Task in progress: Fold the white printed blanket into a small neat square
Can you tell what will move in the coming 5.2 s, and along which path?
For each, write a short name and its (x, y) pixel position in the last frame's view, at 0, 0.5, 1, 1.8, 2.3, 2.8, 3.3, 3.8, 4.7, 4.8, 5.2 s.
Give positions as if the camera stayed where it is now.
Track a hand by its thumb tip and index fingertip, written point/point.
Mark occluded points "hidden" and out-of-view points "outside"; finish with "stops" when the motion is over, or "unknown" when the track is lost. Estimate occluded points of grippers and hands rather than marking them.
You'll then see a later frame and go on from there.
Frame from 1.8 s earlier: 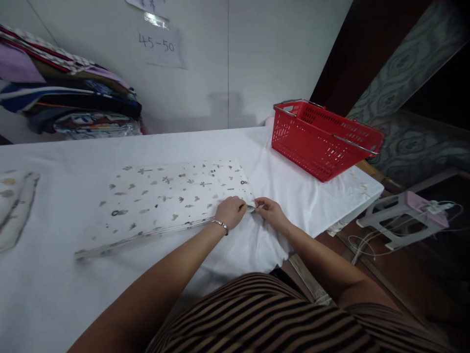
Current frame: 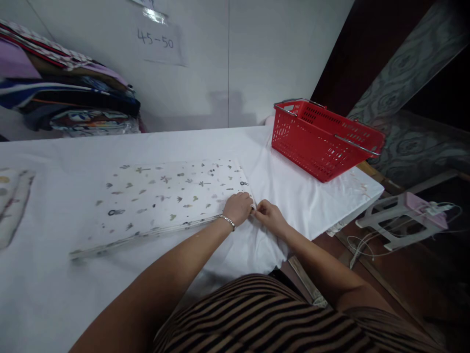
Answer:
white blanket with small mixed prints: (173, 195) (181, 195) (185, 197) (177, 197) (175, 197) (174, 197) stops
left hand: (250, 207)/(251, 207) (248, 210)/(249, 208) (208, 218)/(209, 218) (198, 221)/(202, 219) (210, 223)/(210, 217) (210, 215)/(213, 212) (238, 214)/(239, 214) (243, 212)/(244, 214) (243, 213)/(244, 213) (243, 213)/(245, 211) (246, 212)/(249, 210)
right hand: (254, 212)/(259, 213) (257, 212)/(252, 207) (255, 214)/(252, 209) (255, 207)/(251, 203) (255, 203)/(252, 202) (253, 202)/(252, 202) (253, 202)/(253, 204) (252, 196)/(253, 206) (255, 209)/(257, 214) (255, 210)/(258, 215) (255, 213)/(256, 216)

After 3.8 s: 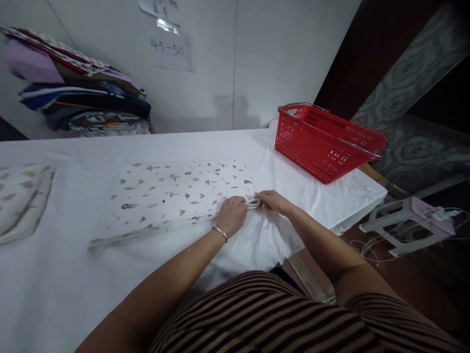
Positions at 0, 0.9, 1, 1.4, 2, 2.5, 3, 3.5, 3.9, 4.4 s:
left hand: (247, 210)/(248, 212) (247, 211)/(248, 211) (247, 211)/(249, 209) (250, 209)/(252, 208) (250, 209)/(251, 210) (251, 210)/(252, 209) (229, 214)/(232, 215) (230, 215)/(232, 214) (245, 211)/(246, 212) (245, 208)/(246, 209)
right hand: (256, 195)/(256, 204) (258, 207)/(261, 212) (259, 208)/(261, 213) (259, 211)/(260, 214) (258, 205)/(260, 209) (260, 208)/(257, 205) (262, 206)/(258, 205) (261, 205)/(257, 205) (258, 203)/(256, 205) (260, 203)/(260, 199)

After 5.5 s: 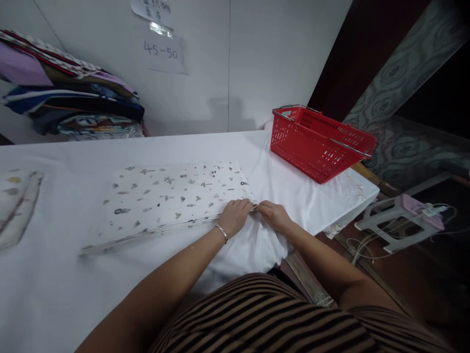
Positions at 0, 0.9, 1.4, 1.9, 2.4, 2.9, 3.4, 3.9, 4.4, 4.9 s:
left hand: (248, 211)/(251, 207) (248, 213)/(254, 208) (247, 213)/(255, 208) (239, 208)/(244, 204) (236, 210)/(239, 209) (231, 216)/(232, 213) (231, 215)/(232, 214) (234, 214)/(233, 213) (242, 213)/(242, 209) (244, 208)/(243, 211)
right hand: (261, 211)/(254, 210) (261, 206)/(260, 206) (255, 205)/(254, 204) (258, 201)/(252, 197) (257, 208)/(252, 207) (254, 206)/(258, 209) (253, 204)/(258, 206) (254, 201)/(258, 205) (257, 210)/(254, 206) (258, 207)/(255, 207)

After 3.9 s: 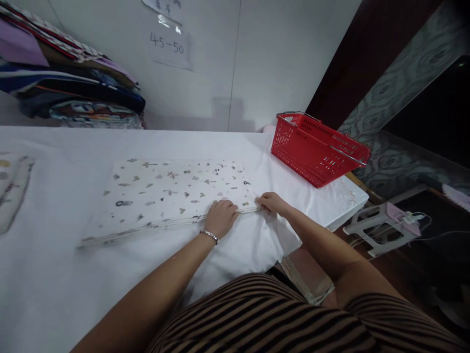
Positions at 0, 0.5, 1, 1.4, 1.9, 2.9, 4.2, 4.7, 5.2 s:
white blanket with small mixed prints: (178, 193) (178, 194) (179, 192) (180, 192) (188, 193) (197, 193) (197, 197) (190, 192) (186, 198)
left hand: (238, 212)/(237, 211) (245, 211)/(245, 208) (248, 207)/(246, 209) (249, 212)/(247, 210) (248, 212)/(247, 213) (242, 213)/(238, 212) (109, 238)/(113, 234) (109, 224)/(93, 229) (94, 241)/(78, 242)

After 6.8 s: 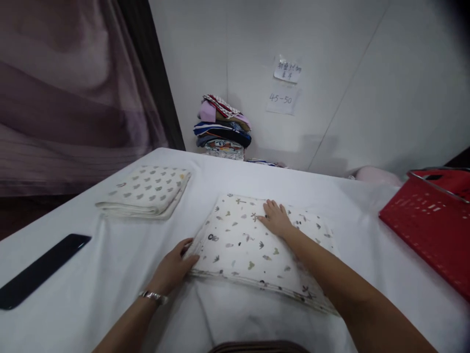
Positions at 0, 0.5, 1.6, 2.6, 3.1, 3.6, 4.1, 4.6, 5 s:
white blanket with small mixed prints: (266, 245) (264, 242) (263, 241) (311, 243) (312, 246) (292, 252) (259, 249) stops
left hand: (196, 254)/(193, 240) (195, 256)/(194, 241) (200, 245)/(198, 244) (366, 293)/(357, 272) (363, 290)/(354, 266) (283, 238)/(282, 214) (196, 256)/(196, 243) (196, 258)/(191, 239) (189, 270)/(195, 251)
right hand: (258, 216)/(262, 204) (233, 215)/(239, 202) (255, 216)/(262, 207) (310, 247)/(314, 238) unknown

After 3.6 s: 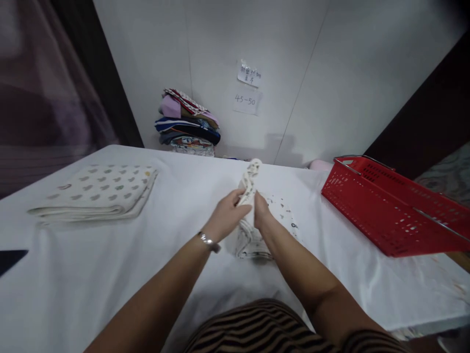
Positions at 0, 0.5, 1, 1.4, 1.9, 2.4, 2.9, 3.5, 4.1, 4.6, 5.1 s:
white blanket with small mixed prints: (258, 221) (234, 228) (232, 227) (233, 227) (240, 228) (239, 228) (242, 225) (237, 245) (232, 236) stops
left hand: (250, 207)/(249, 193) (174, 244)/(171, 236) (173, 246)/(165, 233) (168, 256)/(172, 241) (158, 270)/(175, 253) (159, 266)/(172, 251) (154, 227)/(162, 212) (188, 197)/(184, 198) unknown
right hand: (241, 184)/(232, 188) (197, 239)/(198, 223) (301, 247)/(305, 237) (299, 246)/(303, 237) (307, 261)/(298, 244) (305, 262)/(298, 248) (324, 228)/(318, 218) (289, 199)/(290, 199) (274, 194)/(275, 190) (228, 213)/(230, 203) (224, 221)/(229, 208)

